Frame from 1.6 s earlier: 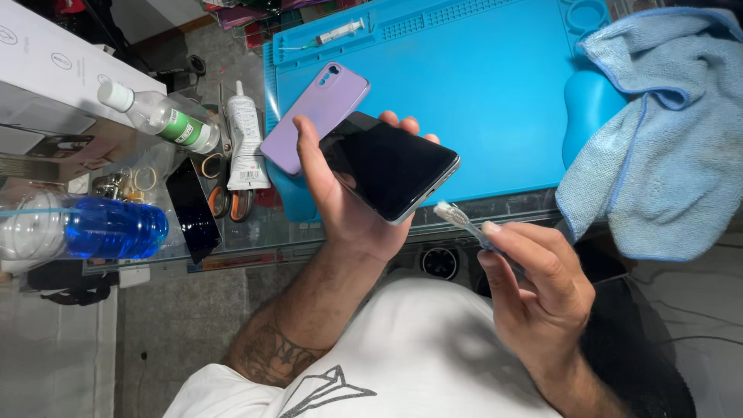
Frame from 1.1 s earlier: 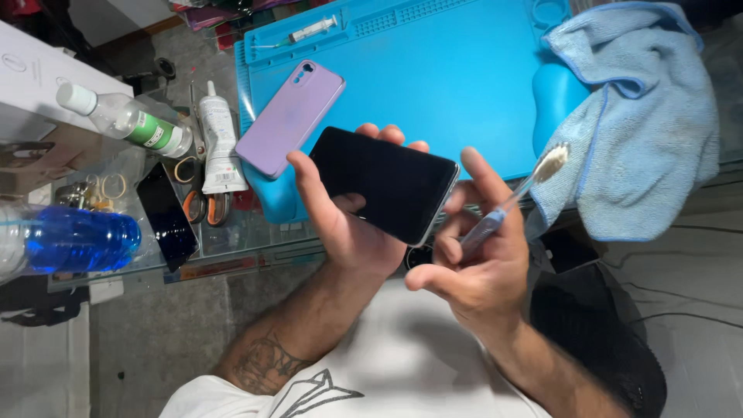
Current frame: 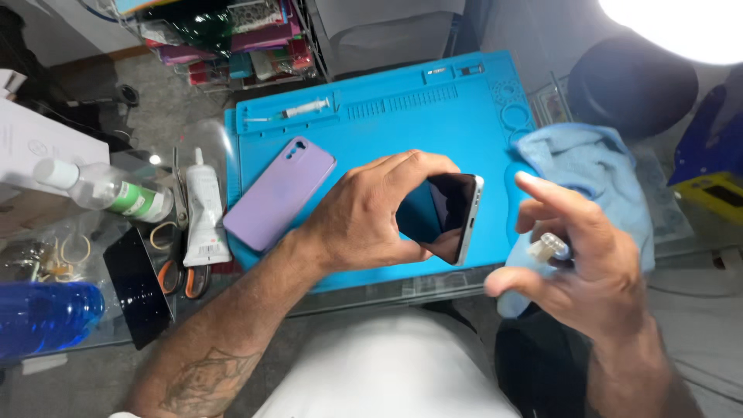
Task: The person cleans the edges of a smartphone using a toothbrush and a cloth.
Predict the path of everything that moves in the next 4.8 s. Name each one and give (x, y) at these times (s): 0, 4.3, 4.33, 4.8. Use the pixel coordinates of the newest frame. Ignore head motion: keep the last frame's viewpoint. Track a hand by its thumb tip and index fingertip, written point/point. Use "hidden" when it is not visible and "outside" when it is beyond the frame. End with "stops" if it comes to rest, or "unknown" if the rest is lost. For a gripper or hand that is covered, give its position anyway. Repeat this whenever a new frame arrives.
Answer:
black smartphone: (435, 217) (462, 155) (462, 155) (473, 151)
blue and clear toothbrush: (547, 250) hidden hidden (539, 152)
left hand: (429, 259)/(456, 182) (483, 175)/(475, 110) (482, 172)/(475, 110) (491, 169)/(487, 113)

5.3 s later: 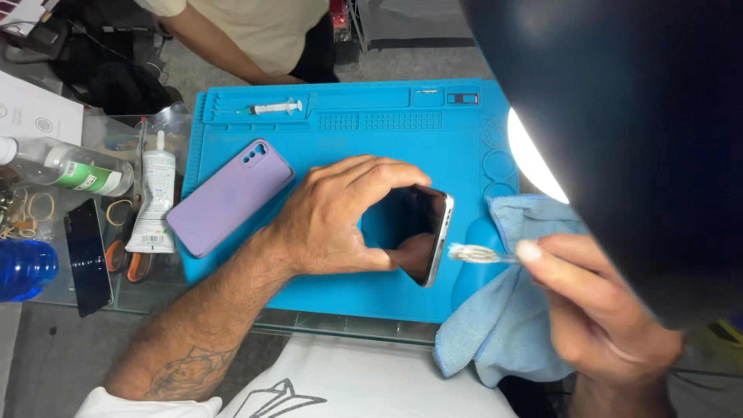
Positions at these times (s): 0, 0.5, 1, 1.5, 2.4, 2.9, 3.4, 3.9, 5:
blue and clear toothbrush: (511, 258) (496, 252) (515, 248) (501, 247) (504, 240) (498, 237) (497, 244) (493, 250) (495, 257)
left hand: (418, 245)/(426, 191) (414, 250)/(427, 188) (404, 250)/(427, 191) (411, 247)/(426, 187) (398, 250)/(422, 187) (408, 250)/(423, 188) (406, 251)/(422, 188) (415, 251)/(422, 189) (404, 255)/(420, 192)
right hand: (541, 257)/(520, 258) (530, 258)/(512, 254) (532, 254)/(528, 251) (521, 259)/(512, 250) (528, 242)/(513, 237) (516, 248)/(511, 241) (517, 243)/(512, 249) (514, 250)/(512, 249) (519, 256)/(519, 252)

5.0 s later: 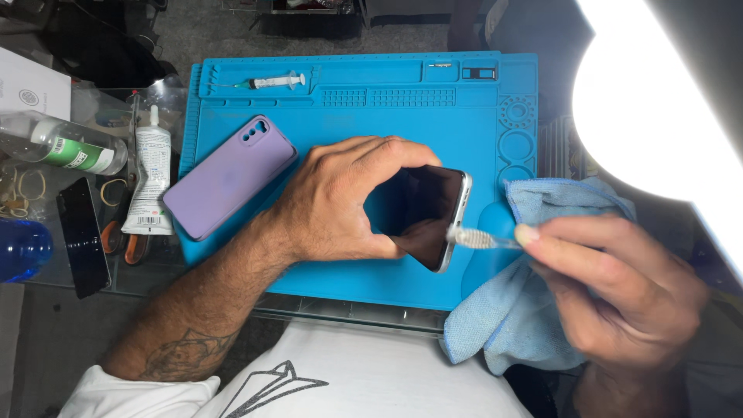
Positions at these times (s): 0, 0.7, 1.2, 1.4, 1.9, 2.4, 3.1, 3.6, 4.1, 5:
black smartphone: (417, 212) (400, 222) (404, 225) (406, 226) (416, 254) (453, 335) (407, 214) (401, 221) (392, 226) (392, 225)
blue and clear toothbrush: (513, 244) (525, 238) (482, 259) (484, 259) (555, 213) (544, 205) (526, 243) (522, 251) (498, 268) (492, 259)
left hand: (415, 240)/(434, 174) (428, 240)/(428, 177) (436, 242)/(433, 179) (436, 244)/(433, 180) (442, 259)/(441, 205) outside/(520, 401) (417, 234)/(432, 176) (429, 236)/(431, 181) (429, 244)/(428, 183) (428, 245)/(424, 179)
right hand: (540, 243)/(541, 239) (552, 254)/(537, 235) (546, 266)/(504, 247) (546, 273)/(507, 250) (561, 235)/(583, 201) (564, 226)/(553, 203) (543, 252)/(546, 237) (536, 261)/(533, 242) (523, 297)/(518, 249) (524, 269)/(507, 241)

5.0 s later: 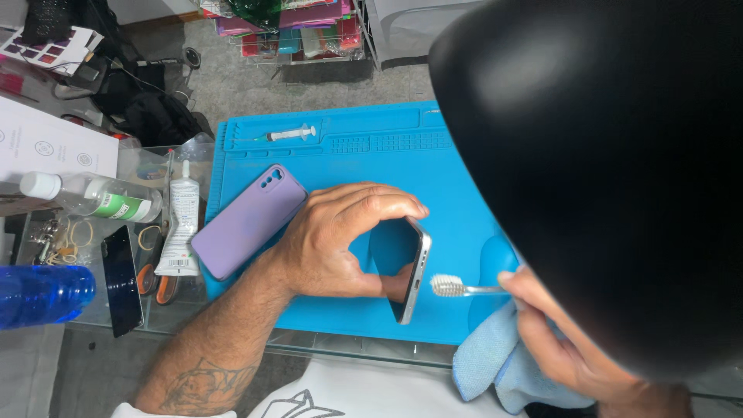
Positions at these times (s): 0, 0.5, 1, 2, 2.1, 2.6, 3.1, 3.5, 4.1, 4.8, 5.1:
black smartphone: (394, 262) (404, 254) (410, 269) (409, 266) (411, 266) (387, 264) (375, 267) (378, 270) (372, 264) (367, 264) (368, 268)
blue and clear toothbrush: (497, 290) (472, 262) (470, 262) (472, 264) (472, 263) (498, 228) (543, 220) (543, 220) (543, 220) (538, 223) (575, 221)
left hand: (429, 280)/(420, 220) (441, 278)/(427, 208) (444, 280)/(434, 222) (434, 258)/(422, 218) (433, 258)/(422, 219) (371, 296)/(383, 243) (369, 240)/(367, 262) (363, 249)/(371, 268) (365, 249)/(367, 266) (344, 277)/(383, 249) (343, 277)/(384, 251)
right hand: (524, 301)/(505, 274) (505, 285)/(480, 259) (505, 290)/(477, 253) (508, 283)/(477, 254) (507, 281)/(478, 254) (514, 251)/(494, 238) (455, 264)/(452, 264) (462, 266)/(456, 273) (498, 289)/(489, 290) (555, 250)/(547, 239) (597, 257)/(601, 245)

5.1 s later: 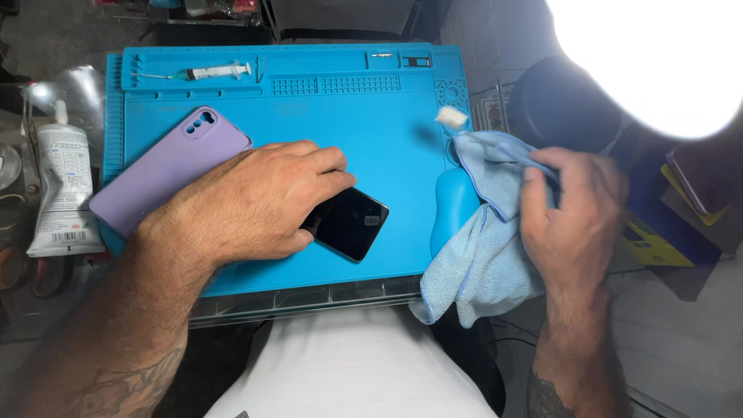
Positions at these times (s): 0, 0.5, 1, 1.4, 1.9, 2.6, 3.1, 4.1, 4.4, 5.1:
black smartphone: (333, 214) (306, 196) (306, 196) (306, 196) (306, 196) (327, 214) stops
blue and clear toothbrush: (511, 154) (583, 217) (574, 235) (573, 223) stops
light blue microfiber cloth: (493, 238) (493, 238) (522, 246) (476, 295) (431, 321) (398, 247) stops
left hand: (306, 226)/(348, 195) (336, 245)/(374, 177) (507, 163)/(498, 159) (492, 411)/(519, 383) (358, 303)/(368, 245) (323, 254)/(344, 204) (323, 260)/(345, 202) (320, 264)/(355, 197) (320, 262)/(357, 196) (329, 265)/(365, 201)
right hand: (536, 177)/(540, 165) (589, 253)/(591, 250) (582, 259)/(586, 261) (504, 391)/(523, 360) (451, 324)/(448, 283) (438, 276)/(395, 240) (437, 274)/(401, 252) (433, 253)/(404, 250) (440, 257)/(405, 252) (444, 260)/(419, 268)

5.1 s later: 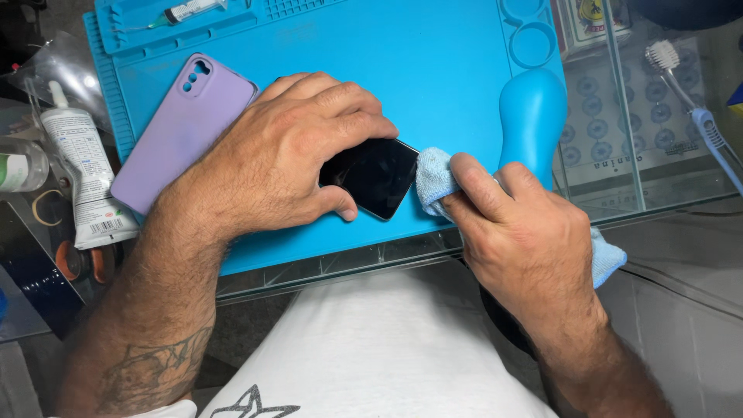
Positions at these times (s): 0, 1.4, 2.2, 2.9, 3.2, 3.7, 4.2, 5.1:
black smartphone: (354, 166) (357, 165) (365, 187) (371, 167) (361, 164) stops
light blue microfiber cloth: (441, 189) (486, 201) (512, 195) (462, 196) (441, 190) (433, 175) (489, 202) (438, 185)
left hand: (360, 225)/(392, 142) (370, 215)/(396, 138) (438, 147)/(414, 145) (389, 200)/(403, 142) (357, 219)/(393, 143) stops
right hand: (503, 203)/(471, 217) (523, 211)/(479, 182) (548, 188)/(513, 145) (509, 205)/(464, 188) (505, 208)/(458, 201) (488, 201)/(454, 205) (529, 204)/(493, 210) (496, 203)/(461, 209)

